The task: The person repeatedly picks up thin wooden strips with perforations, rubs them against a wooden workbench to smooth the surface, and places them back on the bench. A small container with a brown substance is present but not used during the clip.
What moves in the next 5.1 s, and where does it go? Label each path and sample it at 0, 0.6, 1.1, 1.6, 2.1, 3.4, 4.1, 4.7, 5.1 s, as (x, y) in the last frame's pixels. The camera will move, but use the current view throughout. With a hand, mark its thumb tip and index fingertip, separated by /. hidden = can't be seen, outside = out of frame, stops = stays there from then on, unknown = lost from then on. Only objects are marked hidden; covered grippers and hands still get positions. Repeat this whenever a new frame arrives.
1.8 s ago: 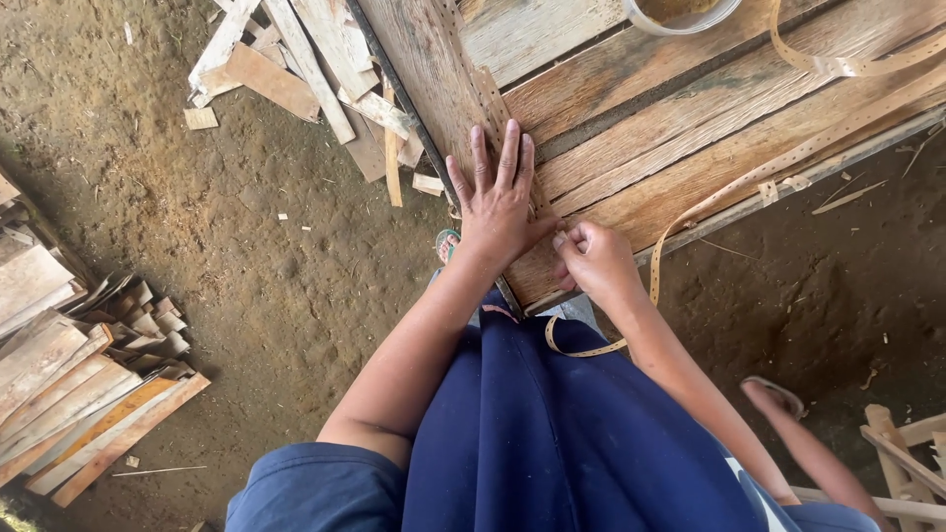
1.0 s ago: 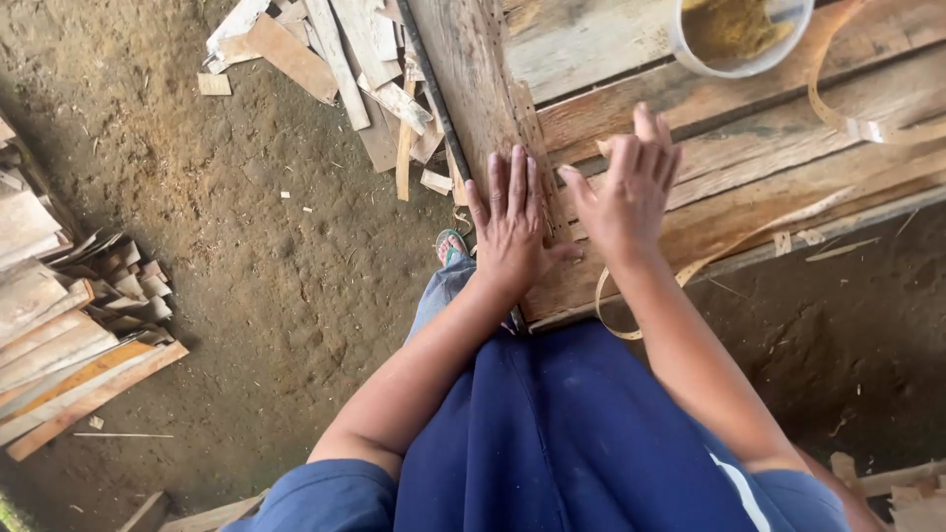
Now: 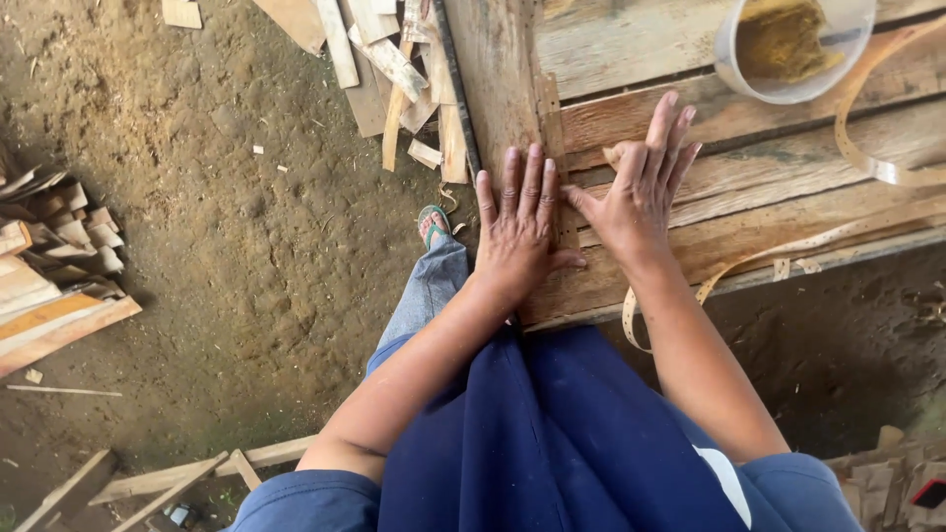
clear plastic cup with brown sponge: (795, 38) (795, 38) (795, 38) (795, 38) (795, 38) (783, 195) outside outside outside
long perforated paper tape strip: (709, 284) (712, 291) (738, 290) (745, 286) (736, 279) outside outside outside outside
left hand: (579, 266)/(550, 162) (584, 248)/(565, 166) (572, 230)/(558, 166) (577, 240)/(557, 172) (564, 224)/(553, 169) (745, 232)/(743, 177) (930, 359)/outside outside outside
right hand: (553, 183)/(613, 160) (565, 276)/(620, 242) (571, 276)/(632, 244) (555, 158)/(617, 148) (539, 95)/(602, 60) (874, 206)/(926, 196) outside outside outside

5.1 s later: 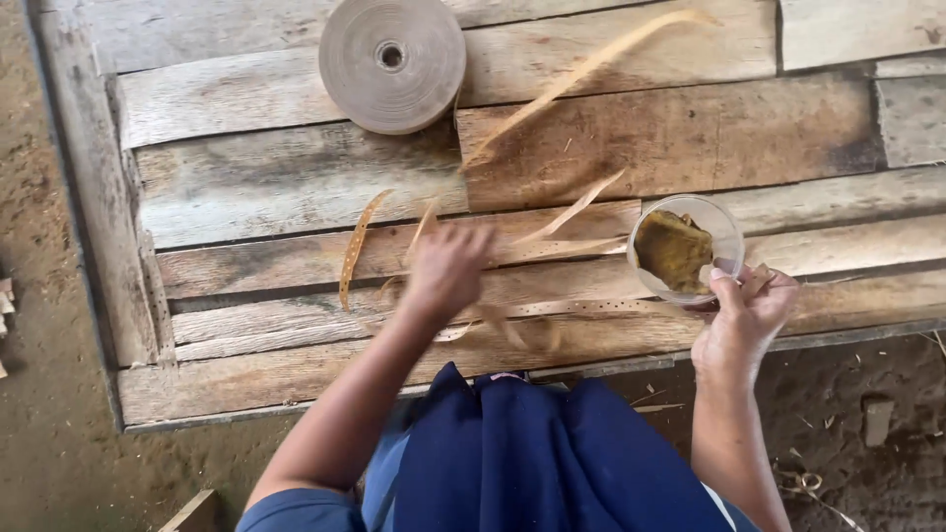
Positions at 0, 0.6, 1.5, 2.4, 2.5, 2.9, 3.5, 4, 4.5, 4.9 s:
clear plastic cup with brown sponge: (684, 248) (552, 243) (574, 305) (574, 306) (571, 307) (581, 294) (616, 270) (591, 280) stops
long perforated paper tape strip: (495, 281) (341, 249) (321, 270) (374, 236) (374, 236) (374, 236) (370, 264) stops
left hand: (466, 269)/(492, 226) (420, 258)/(437, 175) (660, 210)/(677, 193) (535, 258)/(552, 222) (533, 258)/(552, 220) (531, 265)/(545, 227) (564, 373)/(552, 356) (515, 352)/(513, 352) (513, 323)/(498, 342) (516, 306)/(509, 329)
right hand: (715, 276)/(764, 280) (574, 250)/(611, 244) (609, 318)/(640, 318) (607, 311)/(636, 308) (605, 312)/(636, 309) (612, 307)/(643, 308) (637, 296)/(664, 300) (661, 304)/(662, 308) (743, 274)/(734, 245) (832, 282)/(856, 240)

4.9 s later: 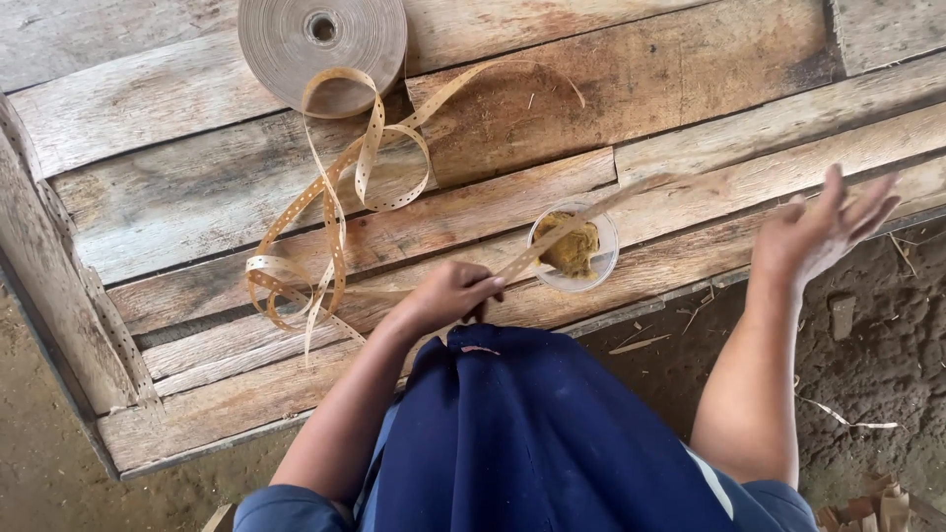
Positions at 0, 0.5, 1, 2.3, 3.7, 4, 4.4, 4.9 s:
long perforated paper tape strip: (337, 266) (348, 271) (347, 270) (371, 291) (368, 232) (365, 224) (381, 219) (370, 226)
left hand: (503, 282)/(499, 306) (545, 262)/(547, 222) (546, 266)/(561, 244) (641, 307)/(637, 302) (656, 190)/(654, 187) (647, 197)/(645, 197) (644, 136)/(640, 115) (616, 133)/(618, 123)
right hand: (808, 206)/(827, 160) (560, 289)/(551, 239) (566, 284)/(546, 238) (857, 218)/(848, 153) (673, 180)/(678, 164) (672, 175)/(680, 161) (691, 169)/(685, 181) (652, 216)/(649, 224)

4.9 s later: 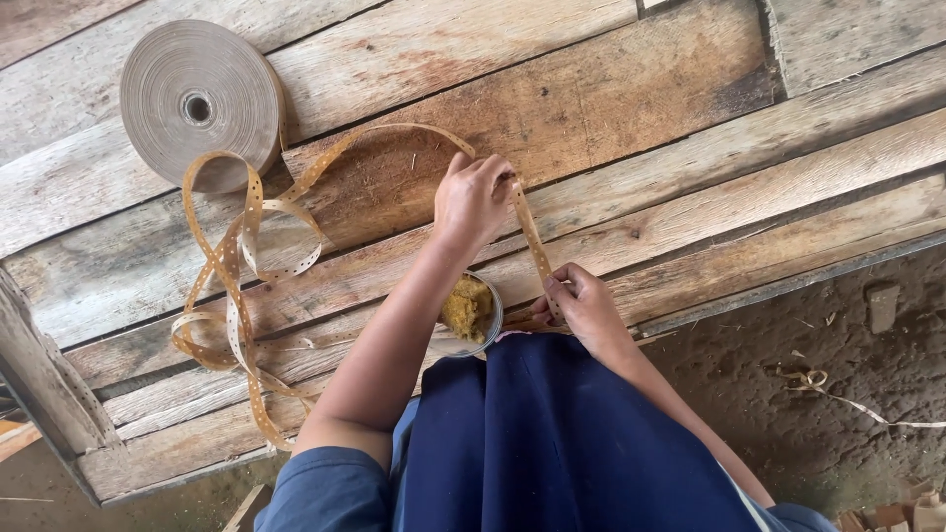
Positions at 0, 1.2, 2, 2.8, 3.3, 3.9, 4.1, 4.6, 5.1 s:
left hand: (509, 187)/(509, 177) (502, 179)/(503, 168) (527, 221)/(524, 179) (537, 233)/(524, 178) (547, 264)/(523, 177) (555, 264)/(520, 175) (545, 265)/(514, 174) stops
right hand: (541, 280)/(541, 286) (542, 286)/(541, 292) (539, 287)/(536, 295) (541, 289)/(538, 301) (540, 285)/(536, 294) (511, 290)/(515, 298) (551, 220)/(588, 194) (506, 199)/(571, 174) (525, 200)/(566, 165)

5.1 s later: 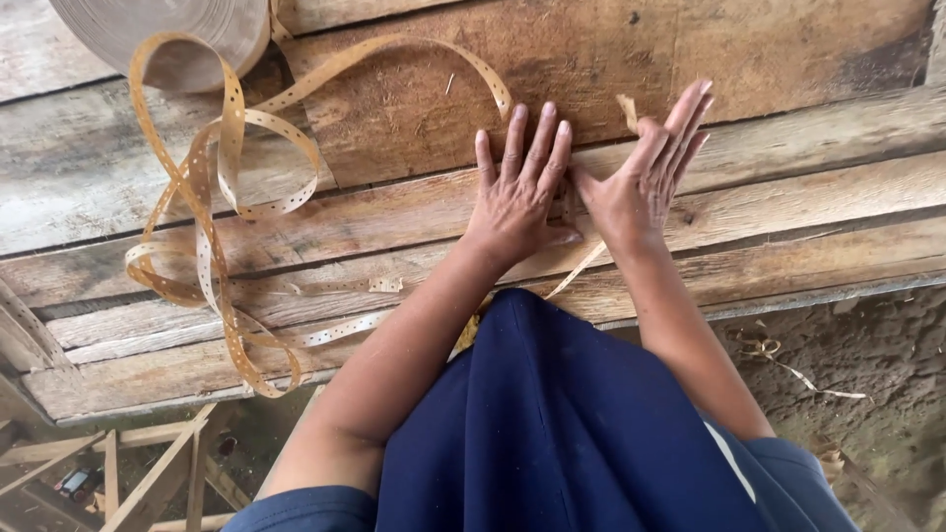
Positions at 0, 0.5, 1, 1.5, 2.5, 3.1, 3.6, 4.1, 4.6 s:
long perforated paper tape strip: (213, 259) (212, 261) (212, 261) (220, 249) (222, 258) (223, 345) (181, 381) (175, 316) (151, 340)
left hand: (570, 234)/(565, 129) (570, 223)/(565, 129) (581, 246)/(566, 125) (575, 218)/(558, 125) (566, 200)/(577, 140) (610, 277)/(654, 214) (540, 426)/(539, 421) (347, 337)/(358, 322) (285, 366)/(284, 342)
right hand: (568, 161)/(632, 129) (560, 195)/(626, 150) (571, 207)/(638, 168) (560, 121)/(624, 91) (548, 225)/(612, 185) (669, 295)/(678, 296) (541, 363)/(548, 342) (557, 365)/(560, 356) (517, 470)/(510, 449)

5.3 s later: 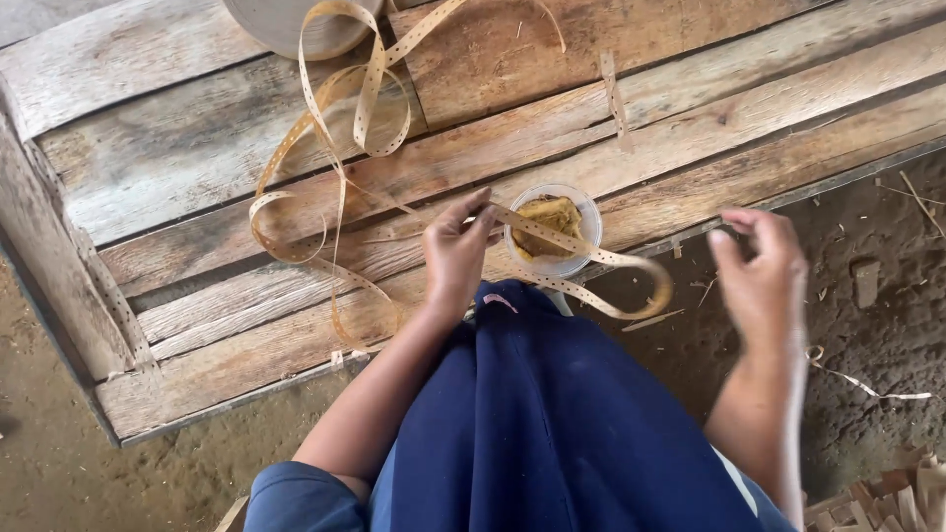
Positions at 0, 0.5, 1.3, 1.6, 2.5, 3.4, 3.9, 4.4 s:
large roll of brown paper tape: (303, 13) (303, 13) (303, 13) (303, 13) (303, 13) (303, 13) outside outside
long perforated paper tape strip: (343, 199) (337, 199) (304, 174) (263, 150) (278, 173) (277, 194) (286, 191) (250, 177)
left hand: (495, 210)/(488, 189) (512, 197)/(517, 182) (481, 82)/outside (470, 107)/outside (221, 85)/(210, 42) (213, 62)/outside (322, 44)/outside (374, 35)/(366, 9)
right hand: (714, 235)/(728, 217) (542, 226)/(547, 144) (496, 179)/(501, 103) (462, 125)/(485, 56) (452, 75)/(453, 86) (441, 57)/(447, 50) (426, 74)/(429, 63) (389, 26)/(384, 27)

